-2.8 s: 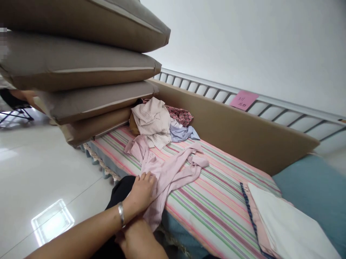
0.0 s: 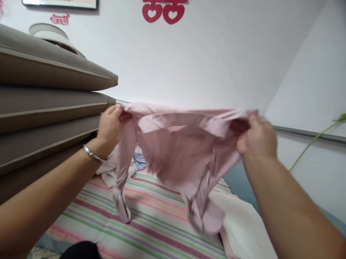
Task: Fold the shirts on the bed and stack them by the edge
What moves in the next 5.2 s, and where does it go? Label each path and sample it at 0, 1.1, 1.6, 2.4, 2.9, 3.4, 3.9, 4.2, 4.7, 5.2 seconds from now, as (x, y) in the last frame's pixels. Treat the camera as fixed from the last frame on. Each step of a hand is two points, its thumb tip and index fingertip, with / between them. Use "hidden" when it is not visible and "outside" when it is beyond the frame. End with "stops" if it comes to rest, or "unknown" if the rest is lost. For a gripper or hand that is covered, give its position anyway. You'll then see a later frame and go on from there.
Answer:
pink striped shirt: (178, 151) (159, 205) (156, 207) (156, 220) (151, 214) (151, 206) (156, 202) (160, 200) (163, 199) (167, 198)
left hand: (124, 109)/(125, 111) (128, 213)/(124, 215) (130, 219)/(127, 221) (122, 243)/(115, 252) (119, 186)/(116, 178) (116, 175)/(117, 171) (149, 170)/(147, 170) (147, 162)/(146, 162) (176, 176)/(176, 175) (185, 175)/(186, 176)

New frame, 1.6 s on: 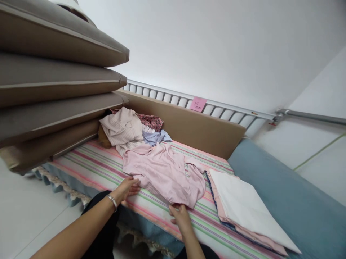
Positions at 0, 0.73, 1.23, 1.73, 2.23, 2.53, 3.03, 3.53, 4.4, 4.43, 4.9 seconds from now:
pink striped shirt: (161, 174) (161, 183) (156, 180) (157, 174) (161, 172) (164, 171) (168, 171) (171, 170) (166, 171) stops
left hand: (139, 180)/(137, 181) (133, 194)/(128, 199) (130, 156)/(127, 150) (127, 147)/(128, 145) (156, 147)/(154, 148) (154, 140)/(153, 140) (181, 154)/(181, 154) (190, 154)/(191, 156) (159, 157)/(159, 153) (158, 157)/(159, 153) (160, 148)/(159, 146)
right hand: (168, 203)/(172, 203) (152, 220)/(153, 238) (176, 182)/(174, 184) (177, 180)/(178, 177) (176, 180)/(175, 177) (175, 182)/(174, 178) (176, 182)/(174, 177) (176, 181)/(176, 175) (179, 178)/(178, 176) stops

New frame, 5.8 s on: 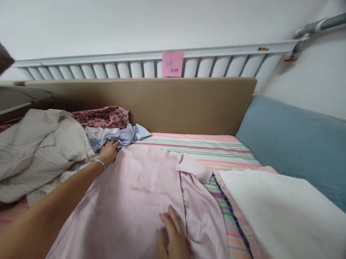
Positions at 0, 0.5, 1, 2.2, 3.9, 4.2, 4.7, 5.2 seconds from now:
pink striped shirt: (138, 205) (135, 214) (114, 252) outside (129, 228) (126, 229) outside outside
left hand: (116, 151)/(120, 144) (125, 159)/(127, 153) outside outside outside outside outside/(109, 246) (66, 242)/(83, 220)
right hand: (163, 230)/(159, 215) (161, 230)/(157, 216) outside/(124, 251) unknown

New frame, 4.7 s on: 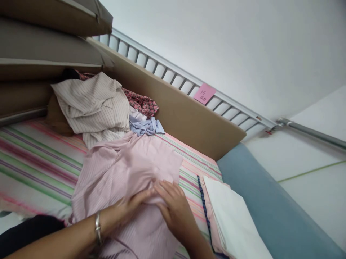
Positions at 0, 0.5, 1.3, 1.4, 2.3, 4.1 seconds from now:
pink striped shirt: (132, 187) (132, 200) (125, 196) (123, 193) (130, 178) hidden
left hand: (152, 189)/(155, 180) (142, 168)/(146, 163) (134, 154)/(136, 145) (133, 154)/(134, 144) (131, 148)/(134, 145) unknown
right hand: (171, 196)/(166, 183) (170, 231)/(179, 217) (141, 208)/(140, 210) (145, 197)/(143, 199) (179, 157)/(178, 160) (157, 183)/(157, 181)

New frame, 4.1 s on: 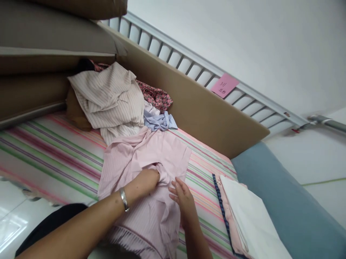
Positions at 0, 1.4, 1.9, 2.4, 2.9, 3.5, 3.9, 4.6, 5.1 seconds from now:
pink striped shirt: hidden (144, 186) (140, 185) (139, 186) (138, 184) (141, 181) (142, 177) (142, 175) (140, 178)
right hand: (178, 182)/(176, 178) (191, 154)/(189, 154) (180, 153)/(176, 151) (180, 159)/(179, 158) (178, 144)/(179, 153) (193, 124)/(193, 127) (198, 134)/(194, 135) (193, 139)/(189, 140) (186, 148)/(188, 149)

